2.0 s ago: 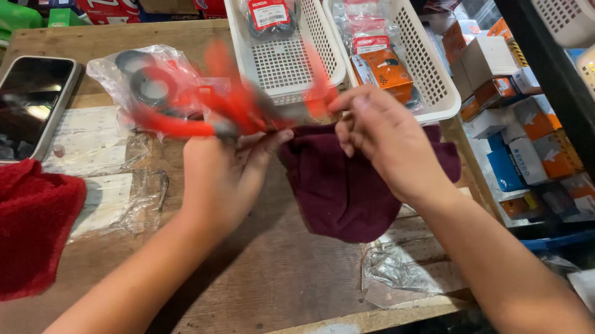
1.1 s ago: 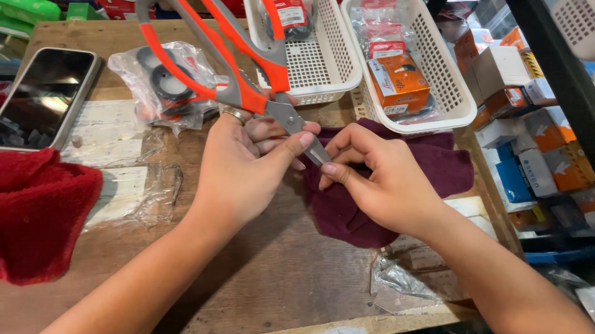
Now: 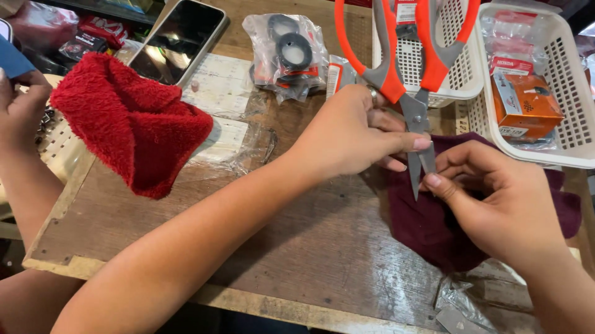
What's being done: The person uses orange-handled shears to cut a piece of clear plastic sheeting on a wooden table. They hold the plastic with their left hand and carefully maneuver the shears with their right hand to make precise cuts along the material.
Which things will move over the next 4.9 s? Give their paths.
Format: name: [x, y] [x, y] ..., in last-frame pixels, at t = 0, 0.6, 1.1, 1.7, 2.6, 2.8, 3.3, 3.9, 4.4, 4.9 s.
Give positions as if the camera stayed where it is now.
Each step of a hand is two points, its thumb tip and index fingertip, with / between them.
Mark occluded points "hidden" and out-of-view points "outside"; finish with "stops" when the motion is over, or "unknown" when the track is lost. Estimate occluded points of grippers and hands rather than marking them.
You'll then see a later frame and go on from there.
orange and gray handled scissors: [412, 91] [437, 136] [393, 315] outside outside [347, 333] [362, 304] [365, 306] [365, 304] [352, 289]
left hand: [419, 145]/[415, 128] [432, 176]/[420, 164] outside outside outside outside [370, 320]/[340, 310] [371, 322]/[346, 311] [372, 323]/[344, 315] [364, 310]/[337, 310]
right hand: [434, 186]/[436, 179] [462, 178]/[460, 165] [461, 278]/[452, 271] unknown

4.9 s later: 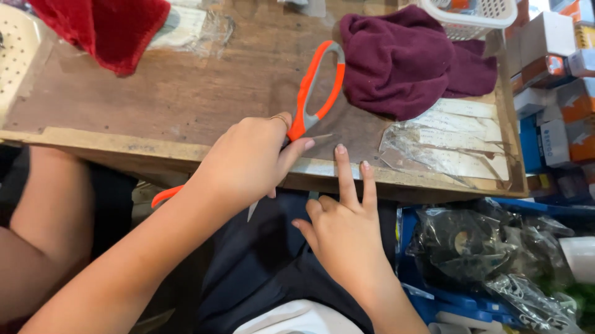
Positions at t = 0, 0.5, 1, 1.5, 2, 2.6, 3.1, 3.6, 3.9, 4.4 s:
orange and gray handled scissors: [296, 133] [303, 141] [298, 138] [301, 142] [297, 137] [298, 137] [293, 134] [303, 141] [303, 142] [309, 145]
left hand: [305, 147]/[286, 154] [312, 158]/[291, 161] [307, 155]/[286, 162] [306, 158]/[289, 163] [305, 150]/[286, 159] [311, 152]/[286, 162] [302, 148]/[283, 158] [311, 159]/[298, 140] [311, 159]/[291, 149] [315, 159]/[320, 137]

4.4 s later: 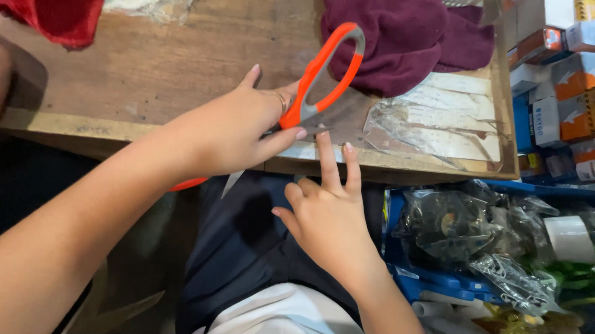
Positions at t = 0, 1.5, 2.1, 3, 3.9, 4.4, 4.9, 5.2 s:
orange and gray handled scissors: [289, 121] [303, 119] [304, 123] [297, 124] [297, 131] [294, 133] [287, 122] [288, 117]
left hand: [295, 136]/[302, 112] [304, 134]/[300, 121] [306, 142]/[298, 121] [308, 142]/[280, 143] [308, 149]/[316, 143] [303, 152]/[306, 145] [298, 135]/[301, 136] [299, 130]/[294, 139]

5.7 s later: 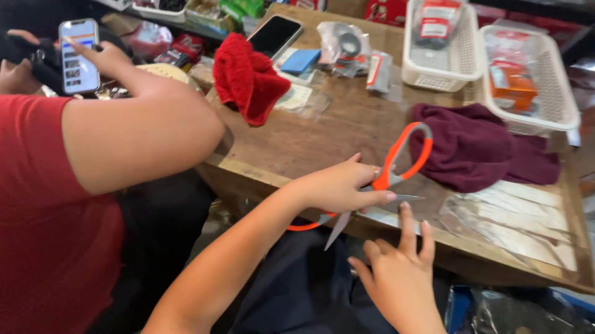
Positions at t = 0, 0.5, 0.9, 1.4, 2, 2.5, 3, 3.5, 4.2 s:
orange and gray handled scissors: [379, 184] [378, 187] [379, 189] [383, 190] [389, 187] [398, 190] [390, 193] [385, 186] [380, 192]
left hand: [385, 196]/[373, 199] [383, 200]/[382, 192] [387, 202]/[392, 195] [389, 204]/[384, 196] [390, 200]/[377, 196] [403, 199]/[386, 188] [393, 205]/[386, 184] [390, 197]/[380, 193] [381, 203]/[385, 194]

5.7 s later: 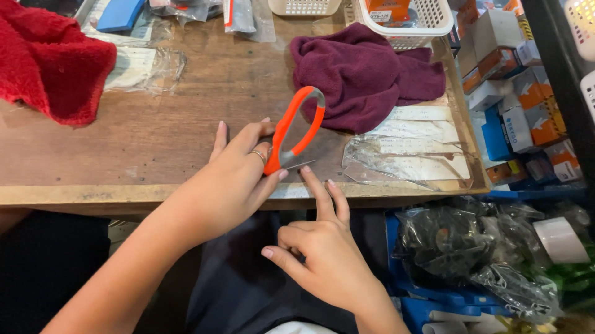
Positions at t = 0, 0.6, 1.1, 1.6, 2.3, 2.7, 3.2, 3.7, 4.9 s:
orange and gray handled scissors: [271, 167] [273, 168] [272, 164] [274, 167] [277, 165] [279, 165] stops
left hand: [278, 179]/[278, 156] [282, 178]/[288, 163] [279, 176]/[287, 157] [281, 180]/[289, 161] [283, 179]/[286, 159] [284, 180]/[292, 142] [282, 175]/[280, 147] [293, 178]/[285, 156] [287, 173]/[278, 137]
right hand: [267, 248]/[288, 260] [264, 250]/[285, 259] [263, 251]/[286, 262] [265, 251]/[291, 267] [269, 251]/[292, 265] [270, 248]/[290, 264] [275, 246]/[297, 266] stops

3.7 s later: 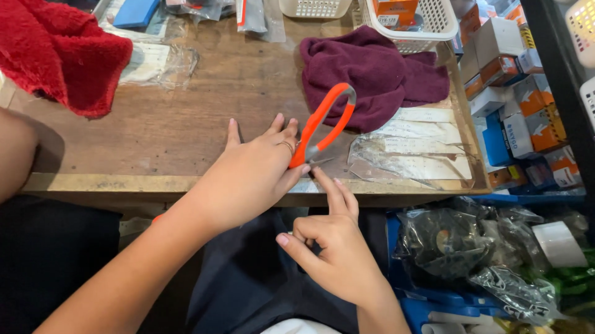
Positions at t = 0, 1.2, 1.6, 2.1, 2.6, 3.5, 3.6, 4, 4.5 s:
orange and gray handled scissors: [297, 160] [294, 156] [302, 159] [304, 154] [303, 152] [302, 145] [304, 147] [304, 146] [311, 151]
left hand: [305, 171]/[297, 150] [299, 167]/[291, 131] [305, 169]/[292, 145] [306, 166]/[294, 141] [306, 163]/[292, 136] [303, 157]/[290, 134] [305, 159]/[290, 137] [304, 158]/[292, 140] [307, 163]/[296, 142]
right hand: [285, 238]/[308, 258] [287, 239]/[311, 260] [289, 239]/[309, 260] [288, 238]/[310, 261] [290, 239]/[312, 259] [277, 237]/[301, 256] [278, 238]/[300, 257] [277, 239]/[296, 256] [277, 237]/[294, 245]

